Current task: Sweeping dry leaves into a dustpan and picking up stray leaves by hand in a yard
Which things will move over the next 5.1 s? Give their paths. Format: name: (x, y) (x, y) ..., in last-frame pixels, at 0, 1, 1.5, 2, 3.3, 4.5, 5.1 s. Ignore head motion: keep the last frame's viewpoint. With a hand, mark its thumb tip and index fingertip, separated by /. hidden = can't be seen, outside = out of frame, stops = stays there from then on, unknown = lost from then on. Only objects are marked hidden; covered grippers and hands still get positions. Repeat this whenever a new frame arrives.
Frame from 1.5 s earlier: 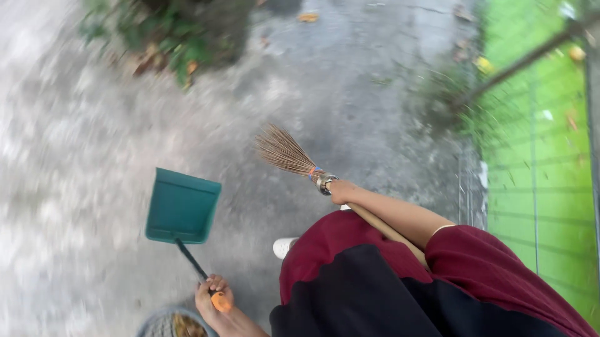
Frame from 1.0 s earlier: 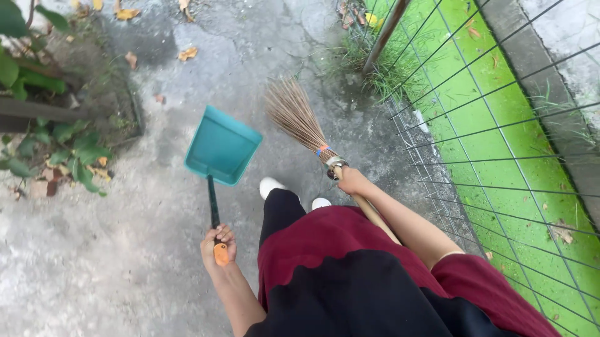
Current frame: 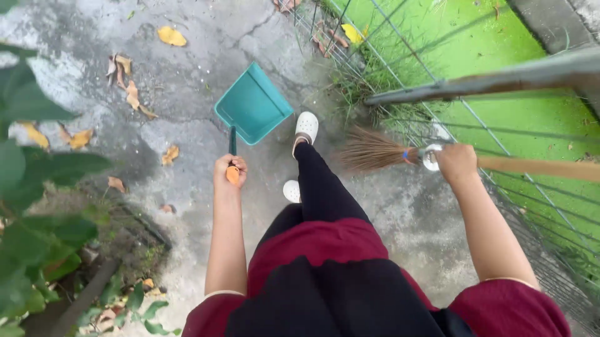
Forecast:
teal long-handled dustpan: (251, 110) (276, 54) (263, 64) (255, 69) (277, 53) stops
stick broom with wooden handle: (422, 157) (326, 94) stops
pair of bright yellow leaves: (353, 34) (353, 34) (348, 33) (352, 30) (277, 52) stops
narrow curled brown leaf: (338, 38) (338, 38) (338, 38) (338, 38) (317, 38) (320, 35) (294, 54)
left hand: (239, 159)/(230, 160) (238, 70)/(238, 66) unknown
right hand: (441, 153)/(442, 160) (357, 51)/(357, 50) (351, 37)/(366, 35) (356, 34)/(369, 35) (331, 53)/(328, 40) (340, 39)/(348, 38) (311, 72)/(311, 75)

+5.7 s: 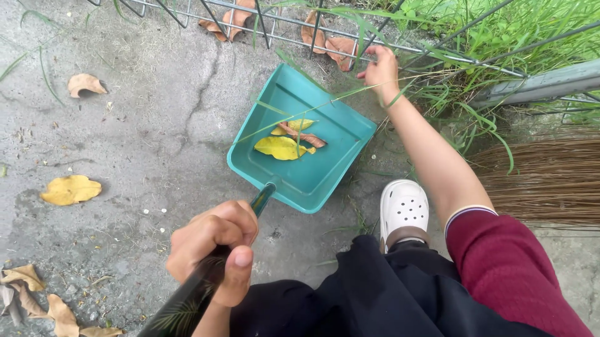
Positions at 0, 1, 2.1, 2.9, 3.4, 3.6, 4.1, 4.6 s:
teal long-handled dustpan: (295, 148) (289, 164) (297, 161) (299, 162) (280, 169) (260, 173) (205, 188) (179, 184)
broad reddish-brown leaf: (341, 51) (357, 47) (365, 94) (288, 145) stops
orange-brown dry leaf: (313, 33) (313, 33) (313, 33) (312, 34) (312, 32) (310, 34) (287, 110) (260, 138)
lobed pinkish-brown leaf: (239, 16) (239, 16) (239, 16) (239, 16) (239, 16) (239, 16) (239, 16) (229, 24)
left hand: (247, 252)/(235, 255) (243, 269)/(232, 269) (249, 270)/(237, 268) (249, 270)/(237, 271) (181, 303)/(187, 303) (140, 302)/(156, 299) (133, 299)/(150, 298) (131, 296)/(141, 298)
right hand: (373, 67)/(363, 52) (371, 52)/(389, 36) (381, 105)/(356, 95) (321, 59)/(323, 57) (321, 56)/(322, 54) (321, 56)/(320, 54) (318, 109)/(319, 114) (235, 59)/(225, 45)

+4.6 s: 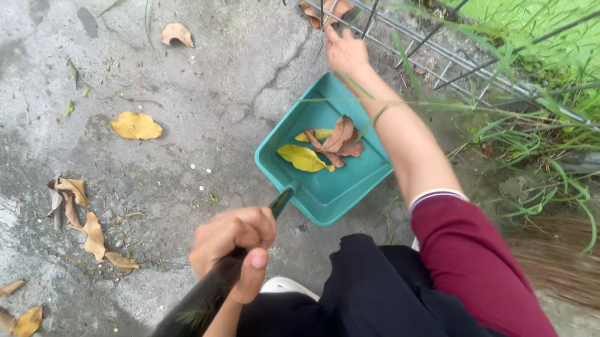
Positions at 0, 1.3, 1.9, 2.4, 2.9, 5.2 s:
teal long-handled dustpan: (321, 157) (349, 142) (364, 148) (379, 168) (396, 191) (18, 316)
lobed pinkish-brown leaf: (334, 10) (170, 216) stops
small brown dry leaf: (310, 13) (310, 13) (315, 9) (315, 37) (201, 235) (201, 235)
left hand: (263, 253)/(249, 256) (289, 241)/(270, 244) (297, 270)/(278, 269) (312, 277)/(286, 276) (304, 270)/(286, 270) outside
right hand: (332, 46)/(327, 30) (339, 72)/(328, 57) (320, 37)/(322, 26) (333, 58)/(329, 55) (380, 198)/(370, 193) unknown

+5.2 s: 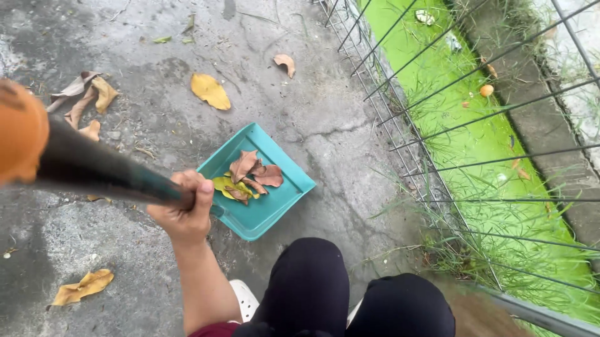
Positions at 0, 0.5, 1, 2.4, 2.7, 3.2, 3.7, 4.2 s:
teal long-handled dustpan: (249, 185) (193, 196) (153, 242) (236, 219) (230, 183) (200, 122) hidden (196, 246)
stick broom with wooden handle: hidden hidden (455, 146) (393, 205) (457, 191) (463, 186) hidden hidden
left hand: (209, 177)/(204, 197) (144, 213)/(141, 235) (120, 243)/(126, 240) (181, 236)/(181, 258) (158, 224)/(169, 254) (139, 251)/(142, 264) unknown

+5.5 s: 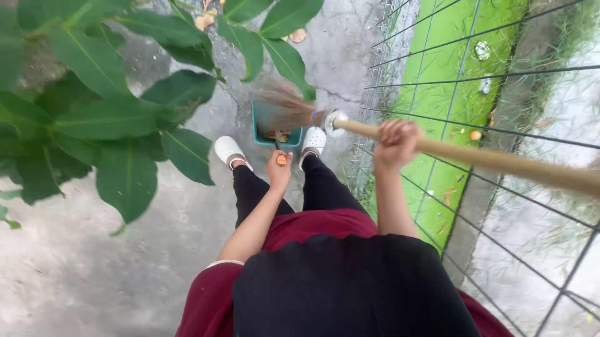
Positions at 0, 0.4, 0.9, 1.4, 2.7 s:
teal long-handled dustpan: (277, 129) (267, 138) (238, 171) (220, 201) (184, 244)
stick broom with wooden handle: (333, 122) (347, 33) (295, 130) (259, 186) (227, 217)
golden yellow oval leaf: hidden hidden hidden (214, 176) (176, 242)
curled pale tan leaf: (297, 36) (289, 56) (275, 94) (249, 160) (211, 221)
left hand: (291, 154)/(286, 156) (277, 181)/(273, 184) (248, 203)/(247, 208) (228, 223)/(228, 229) (209, 264)/(207, 267)
right hand: (406, 126)/(399, 143) (401, 35)/(398, 53) (398, 110)/(385, 125) (306, 169)/(310, 183) (261, 213)/(266, 223)

